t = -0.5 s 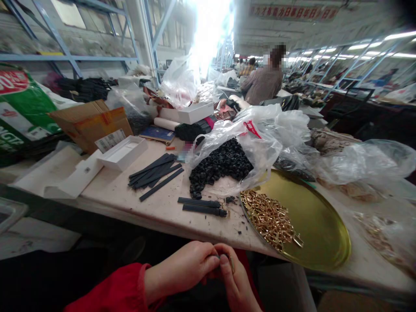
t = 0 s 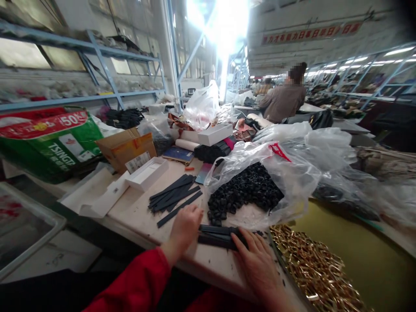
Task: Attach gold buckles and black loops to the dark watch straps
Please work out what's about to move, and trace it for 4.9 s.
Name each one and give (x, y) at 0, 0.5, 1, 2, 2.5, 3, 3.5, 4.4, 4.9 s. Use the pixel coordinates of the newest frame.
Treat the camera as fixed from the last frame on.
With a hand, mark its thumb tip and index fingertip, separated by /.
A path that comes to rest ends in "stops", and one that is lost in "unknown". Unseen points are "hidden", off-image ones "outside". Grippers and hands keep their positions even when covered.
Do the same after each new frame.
dark watch strap: (177, 211) (207, 222) outside (232, 277) (232, 291) (243, 301) outside hidden hidden
black keeper loop: hidden hidden hidden (268, 265) (266, 270) (270, 295) outside hidden hidden
left hand: (202, 217)/(203, 217) (207, 215)/(201, 218) outside (240, 266)/(247, 277) (242, 286)/(249, 285) (249, 294)/(247, 309) outside unknown
right hand: (243, 250)/(233, 237) (247, 264)/(243, 245) (265, 276)/(262, 288) (269, 263)/(268, 261) (268, 271)/(267, 274) (275, 298)/(268, 284) outside (305, 235)/(300, 236) unknown

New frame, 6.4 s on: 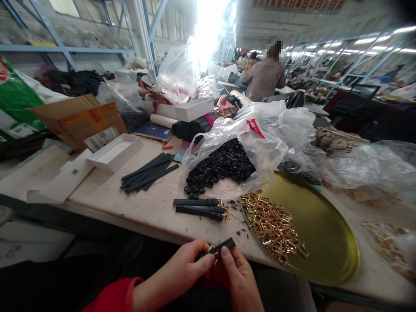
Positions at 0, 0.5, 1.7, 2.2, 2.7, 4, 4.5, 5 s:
dark watch strap: (213, 254) (215, 270) (202, 217) (203, 220) (203, 224) (205, 244) (203, 266) (213, 275)
gold buckle: (213, 252) (209, 273) hidden hidden hidden (207, 243) (213, 270) hidden
black keeper loop: hidden hidden hidden hidden (221, 220) (210, 245) hidden hidden
left hand: (216, 257)/(212, 264) (213, 287)/(206, 293) (213, 218)/(209, 223) unknown
right hand: (221, 249)/(215, 249) (218, 280)/(220, 279) (244, 177)/(242, 176) (233, 176)/(233, 176) (221, 228)/(223, 221) (216, 243)/(214, 239) (214, 275)/(208, 271) (216, 272)/(219, 268)

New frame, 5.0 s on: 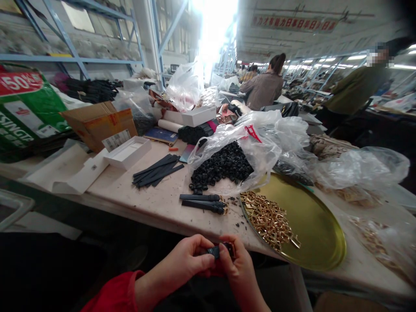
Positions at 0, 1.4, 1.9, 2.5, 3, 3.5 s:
dark watch strap: (216, 252) (198, 203) stops
dark watch strap: hidden hidden hidden (205, 234) (208, 211) (206, 215)
left hand: (218, 261)/(215, 255) (199, 185)/(194, 185) (170, 174)/(166, 173) (201, 234)/(195, 229) (212, 204)/(217, 205) (211, 208)/(215, 210)

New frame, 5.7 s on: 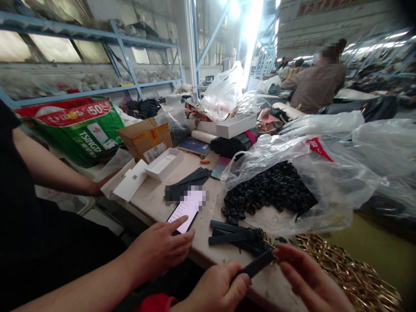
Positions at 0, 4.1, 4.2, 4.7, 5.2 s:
dark watch strap: (244, 274) (241, 292) (243, 294) (248, 309) (249, 296)
left hand: (176, 248)/(188, 250) (169, 237)/(180, 231) (169, 236)/(181, 231) (170, 243)/(177, 240) (172, 240)/(180, 235)
right hand: (282, 251)/(279, 239) (304, 242)/(307, 248) (303, 244)/(308, 249) (310, 245)/(308, 245) (288, 296)/(272, 278)

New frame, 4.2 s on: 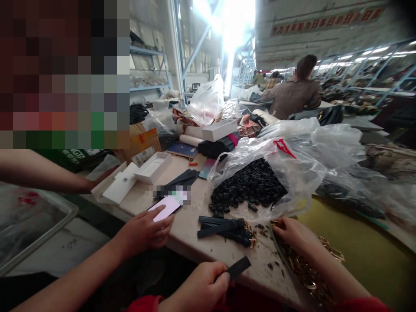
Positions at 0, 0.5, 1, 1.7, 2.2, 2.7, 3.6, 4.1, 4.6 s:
dark watch strap: (228, 276) (231, 286) (232, 275) (234, 281) (239, 298) (242, 288) (245, 281) (240, 296) (238, 279)
gold buckle: hidden hidden (255, 261) (254, 276) (257, 295) (261, 294) (243, 281) (237, 292) (233, 275)
left hand: (160, 234)/(171, 228) (161, 238)/(167, 236) (162, 236)/(171, 231) stops
right hand: (275, 227)/(279, 231) (279, 227)/(278, 227) (256, 261)/(247, 253) (254, 267)/(236, 260) (262, 284)/(244, 266) (261, 278)/(239, 271) (252, 285)/(240, 273) unknown

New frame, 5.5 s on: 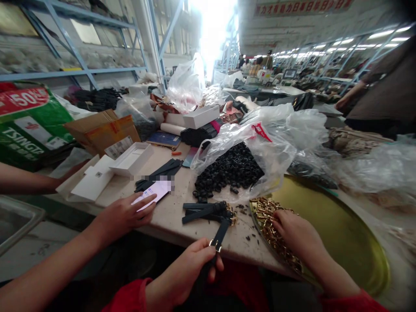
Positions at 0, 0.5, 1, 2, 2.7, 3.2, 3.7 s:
dark watch strap: (214, 248) (215, 260) (215, 262) (215, 267) (216, 268) (219, 238) (212, 225)
gold buckle: (215, 246) (218, 257) (217, 259) (212, 265) (212, 264) (214, 236) hidden
right hand: (276, 220)/(276, 223) (286, 220)/(282, 222) (257, 235)/(257, 235) (221, 264)/(219, 268) (217, 269)/(218, 270) (223, 239)/(219, 248) (238, 187)/(236, 190)

